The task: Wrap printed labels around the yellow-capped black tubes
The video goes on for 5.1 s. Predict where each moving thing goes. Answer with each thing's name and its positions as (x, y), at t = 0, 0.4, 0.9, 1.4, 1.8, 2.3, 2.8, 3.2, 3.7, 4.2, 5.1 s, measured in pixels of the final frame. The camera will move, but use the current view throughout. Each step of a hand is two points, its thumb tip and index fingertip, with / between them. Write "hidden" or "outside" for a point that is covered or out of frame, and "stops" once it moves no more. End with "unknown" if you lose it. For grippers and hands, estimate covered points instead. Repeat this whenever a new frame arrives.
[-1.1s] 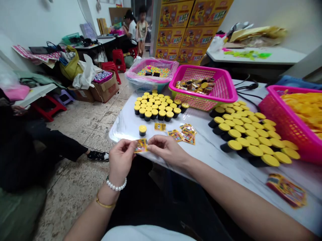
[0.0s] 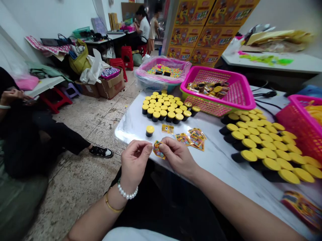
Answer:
orange printed label sleeve: (159, 150) (157, 153) (153, 145) (156, 147) (156, 147) (153, 147) (152, 149) (151, 149) (149, 150) (144, 154) (149, 135)
yellow-capped black tube: (150, 131) (150, 131) (150, 131) (150, 131) (150, 131) (150, 131) (150, 131) (150, 131) (150, 131) (150, 131) (161, 133)
left hand: (152, 145)/(152, 147) (155, 148)/(151, 149) (151, 144)/(147, 147) (151, 147)/(150, 147) (152, 148)/(152, 150) (151, 149)/(149, 148) (141, 146)/(137, 144) (143, 148)/(144, 148) (145, 151)/(144, 149) (142, 149)/(144, 153) (148, 130)/(148, 133)
right hand: (159, 144)/(160, 153) (156, 147)/(159, 155) (154, 144)/(158, 149) (157, 142)/(164, 152) (158, 143)/(163, 153) (154, 146)/(159, 154) (155, 146)/(159, 155) (154, 147)/(160, 157) (152, 147)/(158, 158) (151, 144)/(150, 145) (159, 134)/(166, 131)

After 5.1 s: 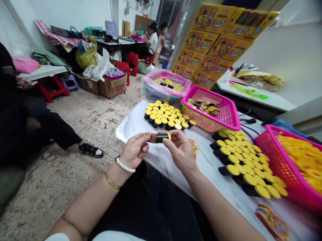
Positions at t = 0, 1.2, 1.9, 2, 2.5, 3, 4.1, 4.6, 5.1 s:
yellow-capped black tube: (163, 138) (159, 138) (157, 142) (158, 142) (156, 142) hidden hidden hidden hidden
orange printed label sleeve: (166, 136) (166, 136) (166, 136) (166, 136) (166, 136) (166, 136) (165, 135) (159, 137) (160, 133)
left hand: (153, 133)/(151, 136) (161, 137)/(160, 135) (160, 131)/(156, 139) (162, 130)/(156, 139) (161, 129)/(154, 139) (160, 129)/(157, 136) (158, 130)/(153, 134) (161, 135)/(155, 138) (162, 139)/(154, 136)
right hand: (162, 138)/(168, 137) (158, 143)/(161, 138) (159, 144)/(160, 141) (158, 143)/(159, 139) (156, 143)/(157, 139) unknown

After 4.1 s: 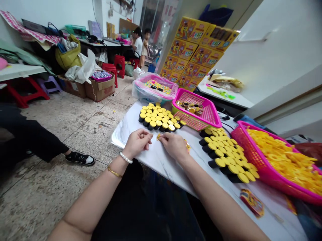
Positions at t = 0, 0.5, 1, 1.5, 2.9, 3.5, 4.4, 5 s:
orange printed label sleeve: (159, 137) (160, 140) (163, 136) (165, 137) (153, 142) (142, 132) (150, 122) (149, 123)
left hand: (155, 134)/(149, 137) (159, 138)/(152, 142) (160, 143)/(151, 140) (159, 142)/(155, 142) (149, 139)/(146, 143) (139, 131)/(138, 132) (147, 123)/(145, 124) (145, 123)/(144, 126)
right hand: (160, 138)/(159, 140) (160, 133)/(158, 141) (159, 135)/(157, 135) (159, 136)/(158, 137) (151, 142)/(152, 148) (152, 128)/(151, 125) (155, 125)/(155, 121) (153, 129)/(155, 124)

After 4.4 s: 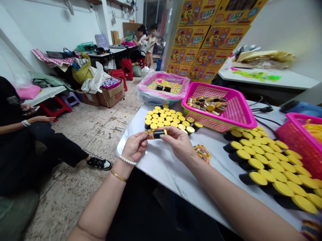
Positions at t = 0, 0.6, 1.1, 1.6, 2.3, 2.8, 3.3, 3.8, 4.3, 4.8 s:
right hand: (159, 136)/(159, 130) (158, 139)/(160, 133) (163, 133)/(164, 128) (158, 137)/(161, 136) (158, 136)/(163, 133) (158, 139)/(162, 136) unknown

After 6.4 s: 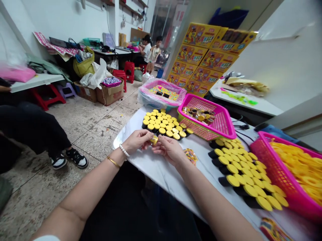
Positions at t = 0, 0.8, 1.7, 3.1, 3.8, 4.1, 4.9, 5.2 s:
orange printed label sleeve: (154, 140) (155, 132) hidden hidden hidden hidden hidden hidden
yellow-capped black tube: (155, 140) (155, 132) hidden hidden hidden hidden hidden hidden
orange printed label sleeve: hidden hidden (166, 145) (154, 137) (153, 138) (150, 136) (150, 131) (150, 136)
yellow-capped black tube: hidden hidden hidden (175, 136) (176, 136) (176, 139) (164, 133) (159, 136)
left hand: (157, 133)/(153, 137) (155, 130)/(152, 137) (158, 137)/(156, 144) (154, 137)/(153, 137) (155, 135)/(152, 137) (152, 133)/(150, 135) (151, 130)/(150, 132) (149, 133)/(147, 135)
right hand: (157, 136)/(156, 140) (161, 133)/(163, 129) (166, 145)/(166, 149) (154, 139)/(154, 149) (174, 133)/(178, 134) (174, 139)/(177, 134) (166, 135)/(170, 133) (163, 137)/(163, 135)

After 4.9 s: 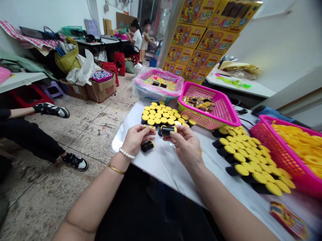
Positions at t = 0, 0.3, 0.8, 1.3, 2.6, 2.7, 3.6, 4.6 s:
orange printed label sleeve: (151, 129) (152, 135) (155, 136) (154, 135) (157, 136) (157, 137) (156, 143) hidden
yellow-capped black tube: (169, 131) (164, 136) (165, 138) (160, 137) (159, 138) (160, 140) (157, 145) hidden
yellow-capped black tube: (147, 146) (147, 146) (147, 146) (147, 146) (147, 146) (147, 146) (147, 146) (165, 161)
left hand: (153, 128)/(151, 130) (150, 132)/(149, 134) (155, 132)/(153, 135) (161, 135)/(157, 131) (158, 129)/(155, 134) (162, 134)/(157, 135) (161, 132)/(156, 141) (158, 135)/(154, 139)
right hand: (170, 132)/(174, 130) (167, 135)/(167, 133) (163, 139)/(169, 135) (158, 142)/(162, 134) (158, 143)/(162, 135) (158, 142)/(162, 137) (159, 144)/(161, 140) (159, 158)/(158, 150)

